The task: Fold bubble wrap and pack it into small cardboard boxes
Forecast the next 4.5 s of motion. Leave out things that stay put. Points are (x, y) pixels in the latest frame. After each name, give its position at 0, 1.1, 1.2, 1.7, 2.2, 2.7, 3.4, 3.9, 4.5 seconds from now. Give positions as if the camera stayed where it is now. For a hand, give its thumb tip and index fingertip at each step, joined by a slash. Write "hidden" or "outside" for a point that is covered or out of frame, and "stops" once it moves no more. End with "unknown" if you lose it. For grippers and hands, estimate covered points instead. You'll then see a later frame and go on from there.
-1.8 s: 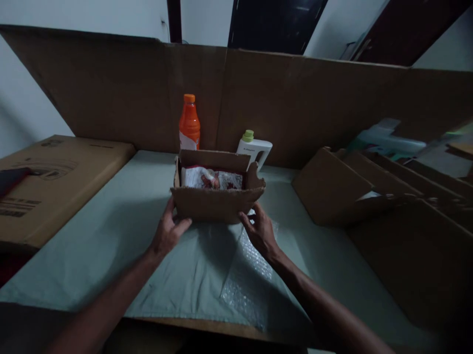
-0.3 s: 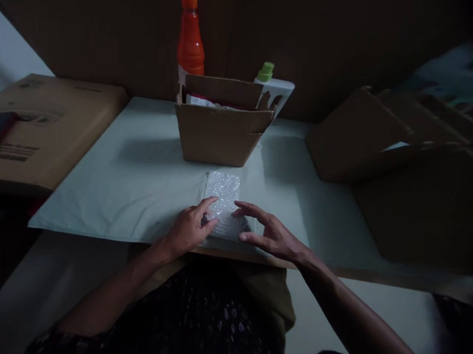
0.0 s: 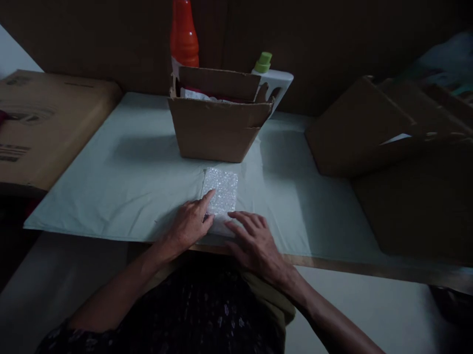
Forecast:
small open cardboard box with snack packets: (220, 116) (220, 116) (220, 116) (220, 116) (220, 116) (217, 117) (221, 123) (162, 141) (419, 239)
bubble wrap sheet: (220, 200) (210, 211) (211, 210) (204, 216) (231, 208) (216, 102) hidden hidden hidden
left hand: (208, 214)/(214, 191) (198, 220)/(205, 209) (198, 214)/(203, 204) (201, 215)/(193, 194) (200, 134)/(197, 93) (186, 138)/(201, 137) (188, 148)/(178, 123) (149, 186)/(144, 163) (316, 211)/(325, 187)
right hand: (229, 234)/(224, 220) (223, 229)/(217, 217) (219, 231)/(215, 217) (219, 218)/(214, 210) (238, 210)/(238, 211) (233, 104)/(231, 107) (256, 149)/(260, 134) (214, 188)/(217, 163) (388, 303)/(418, 289)

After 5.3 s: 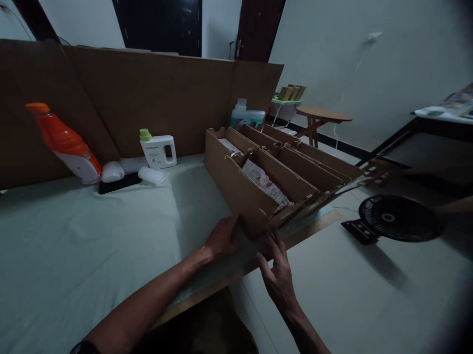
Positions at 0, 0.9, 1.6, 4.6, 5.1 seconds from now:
left hand: (236, 243)/(239, 215) (143, 275)/(153, 263) (50, 296)/(66, 282) (147, 211)/(155, 206) (147, 209)/(154, 205)
right hand: (259, 251)/(263, 232) (175, 284)/(167, 276) (171, 286)/(165, 277) unknown

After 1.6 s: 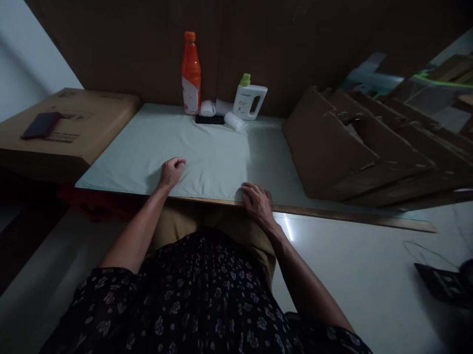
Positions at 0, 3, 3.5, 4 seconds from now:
left hand: (182, 165)/(186, 164) (239, 143)/(242, 144) (240, 141)/(242, 142) (236, 140)/(239, 140)

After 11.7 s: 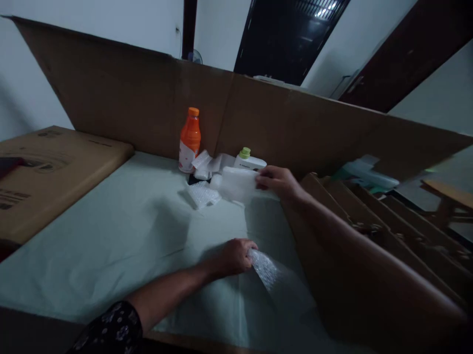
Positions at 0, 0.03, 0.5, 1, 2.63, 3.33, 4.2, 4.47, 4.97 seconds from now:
small open cardboard box with snack packets: (358, 290) (358, 290) (358, 290) (358, 290) (358, 290) (321, 280) (202, 242) (192, 223) (184, 232)
long bubble wrap sheet: (265, 268) (268, 274) (200, 213) hidden (216, 160) stops
folded bubble wrap piece: (231, 181) (231, 181) (205, 162) hidden hidden hidden hidden hidden hidden
left hand: (249, 261)/(258, 254) (248, 263)/(256, 256) (173, 220)/(177, 213) unknown

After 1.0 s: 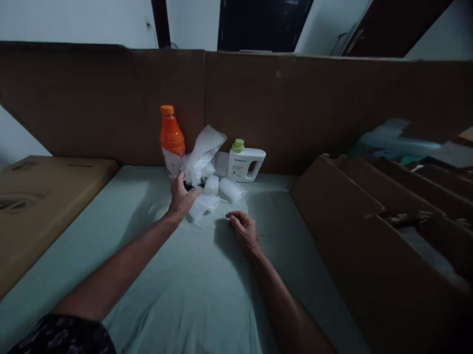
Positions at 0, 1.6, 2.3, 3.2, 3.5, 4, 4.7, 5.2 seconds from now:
small open cardboard box with snack packets: (392, 280) (392, 280) (353, 292) (202, 259) (188, 240) (180, 252) (170, 230) (175, 221)
bubble wrap sheet: (231, 191) (231, 191) (231, 191) (231, 191) (231, 191) (238, 193) (259, 288) (259, 288)
right hand: (231, 216)/(227, 217) (233, 226)/(228, 219) (388, 346)/outside (238, 331)/(237, 303) (243, 263)/(231, 249) (248, 202)/(245, 198) (217, 275)/(219, 244) unknown

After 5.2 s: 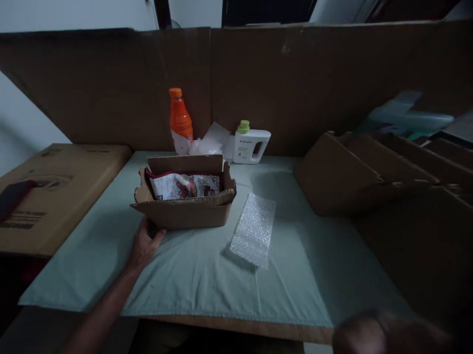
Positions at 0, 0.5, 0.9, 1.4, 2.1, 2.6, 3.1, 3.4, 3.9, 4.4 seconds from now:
bubble wrap sheet: (253, 229) (253, 229) (254, 238) (253, 260) (250, 268) (247, 262) (247, 267) (243, 263) (232, 283) (182, 179)
left hand: (164, 228)/(156, 214) (153, 235)/(141, 218) (221, 283)/(224, 251) (231, 266)/(229, 237) (228, 278)/(232, 256) (234, 282)/(236, 259) (232, 265)/(232, 248) (226, 276)/(217, 247) (227, 296)/(233, 258) (154, 218)/(162, 207)

